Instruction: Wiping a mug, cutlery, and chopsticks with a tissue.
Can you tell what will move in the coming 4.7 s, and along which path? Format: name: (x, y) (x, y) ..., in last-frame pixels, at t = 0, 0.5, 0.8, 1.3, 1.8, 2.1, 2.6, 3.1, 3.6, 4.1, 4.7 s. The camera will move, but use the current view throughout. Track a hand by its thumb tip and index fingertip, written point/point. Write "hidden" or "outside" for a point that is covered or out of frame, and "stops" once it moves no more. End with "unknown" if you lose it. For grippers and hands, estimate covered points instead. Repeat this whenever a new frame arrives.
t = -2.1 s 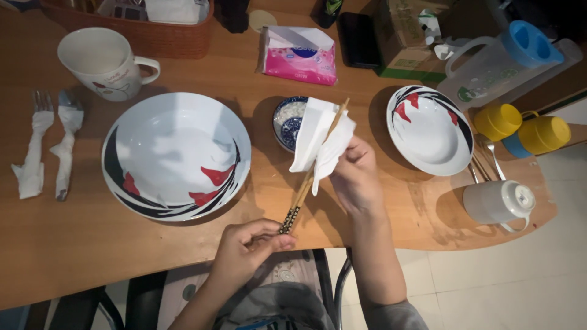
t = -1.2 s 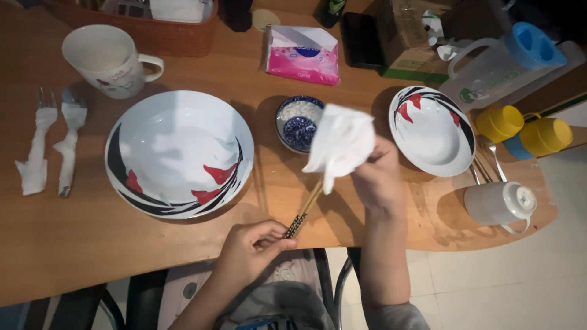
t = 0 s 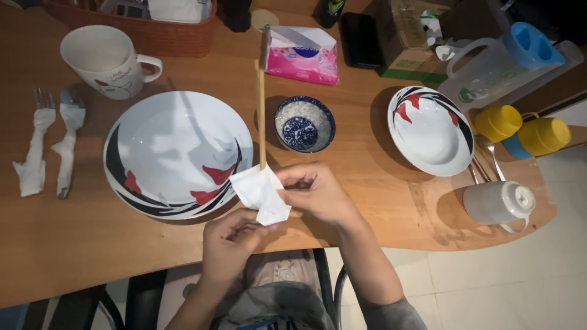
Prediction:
pair of wooden chopsticks with patterned ends: (262, 142) (293, 145) (267, 142) (309, 180) (270, 148) (308, 159) (330, 176) (326, 175) (325, 177) (305, 152) (314, 179)
white tissue: (261, 193) (283, 180) (266, 190) (325, 149) (268, 191) (302, 170) (363, 134) (350, 135) (348, 138) (291, 186) (339, 146)
left hand: (267, 227)/(266, 219) (277, 230)/(283, 226) (267, 223)/(270, 211) (276, 232)/(286, 228) (267, 222)/(277, 214) (275, 232)/(285, 230) (285, 245)/(290, 242) (287, 245)/(295, 240) (286, 249)/(286, 242) (276, 237)/(272, 232) (278, 243)/(272, 236)
right hand: (279, 195)/(269, 181) (295, 183)/(289, 168) (277, 190)/(270, 177) (332, 156)/(329, 136) (280, 192)/(271, 176) (313, 172)/(309, 155) (362, 149)/(363, 124) (352, 141)/(360, 116) (346, 148)/(354, 117) (301, 187)/(291, 166) (341, 153)/(342, 139)

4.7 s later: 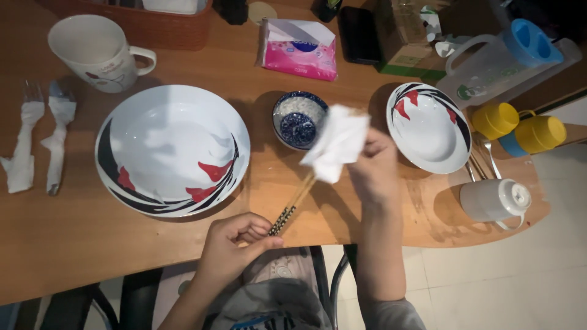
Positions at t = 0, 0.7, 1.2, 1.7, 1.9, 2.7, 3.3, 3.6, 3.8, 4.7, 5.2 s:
pair of wooden chopsticks with patterned ends: (312, 176) (307, 169) (285, 156) (291, 154) (311, 170) (267, 143) (319, 176) (304, 171) (281, 157) (308, 176) (293, 170)
white tissue: (337, 142) (325, 149) (286, 172) (291, 167) (333, 141) (269, 183) (357, 134) (328, 141) (285, 166) (352, 133) (316, 148)
left hand: (276, 240)/(270, 233) (277, 236)/(269, 226) (270, 235)/(268, 228) (272, 230)/(266, 220) (283, 236)/(277, 226) (265, 224)/(266, 220) (281, 244)/(281, 239) (277, 243)/(271, 234) (274, 238)/(267, 230) (278, 249)/(270, 242) (277, 248)/(267, 242)
right hand: (339, 150)/(340, 135) (333, 153)/(331, 136) (297, 172)/(291, 155) (301, 168)/(297, 150) (341, 152)/(340, 130) (281, 181)/(273, 169) (359, 141)/(356, 125) (331, 150)/(331, 130) (295, 173)/(291, 151) (356, 143)/(352, 122) (321, 155)/(319, 139)

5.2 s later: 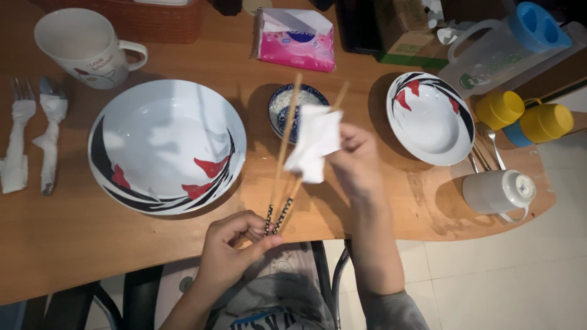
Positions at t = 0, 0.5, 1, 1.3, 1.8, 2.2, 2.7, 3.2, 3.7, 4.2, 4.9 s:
pair of wooden chopsticks with patterned ends: (293, 163) (284, 151) (308, 167) (308, 165) (264, 141) (295, 155) (316, 169) (276, 148) (287, 151) (314, 168) (260, 148)
white tissue: (316, 141) (290, 169) (340, 131) (350, 123) (267, 177) (305, 157) (364, 117) (279, 167) (293, 162) (344, 126) (263, 182)
left hand: (276, 242)/(266, 236) (276, 233)/(269, 225) (285, 241)/(272, 234) (283, 246)/(270, 239) (270, 231)/(263, 224) (282, 234)/(269, 229) (286, 246)/(274, 238) (276, 234)/(266, 226) (279, 233)/(268, 230) (292, 247)/(277, 244) (272, 238)/(262, 232)
right hand: (320, 148)/(318, 131) (303, 170)/(298, 157) (349, 140)/(344, 120) (357, 132)/(353, 117) (280, 182)/(268, 165) (316, 158)/(309, 139) (368, 125)/(364, 102) (293, 173)/(282, 149) (304, 163)/(297, 147) (354, 137)/(348, 119) (277, 181)/(266, 167)

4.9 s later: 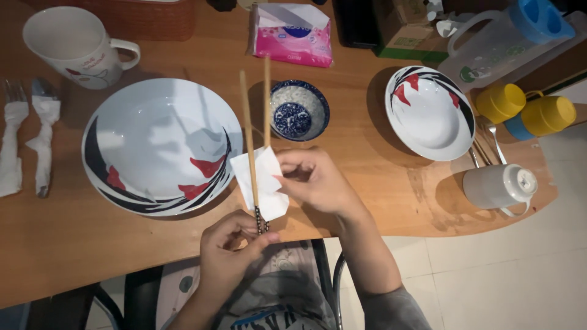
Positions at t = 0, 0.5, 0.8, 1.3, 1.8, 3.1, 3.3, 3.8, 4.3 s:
pair of wooden chopsticks with patterned ends: (259, 148) (304, 165) (294, 161) (273, 155) (272, 151) (285, 178) (275, 184) (268, 185) (266, 183)
white tissue: (261, 182) (332, 126) (312, 142) (275, 185) (279, 191) (334, 196) stops
left hand: (272, 239)/(261, 233) (284, 245)/(269, 239) (281, 244)/(266, 241) (270, 232)/(255, 230) (274, 235)/(262, 230) (288, 248)/(287, 238) (277, 245)/(269, 220) (267, 219)/(261, 191) (266, 211)/(260, 190)
right hand: (276, 181)/(265, 167) (342, 132)/(334, 119) (323, 151)/(316, 133) (292, 180)/(285, 170) (288, 169)/(283, 165) (286, 210)/(284, 208) (276, 209)/(276, 209) (275, 205)/(280, 203) (273, 200)/(280, 185)

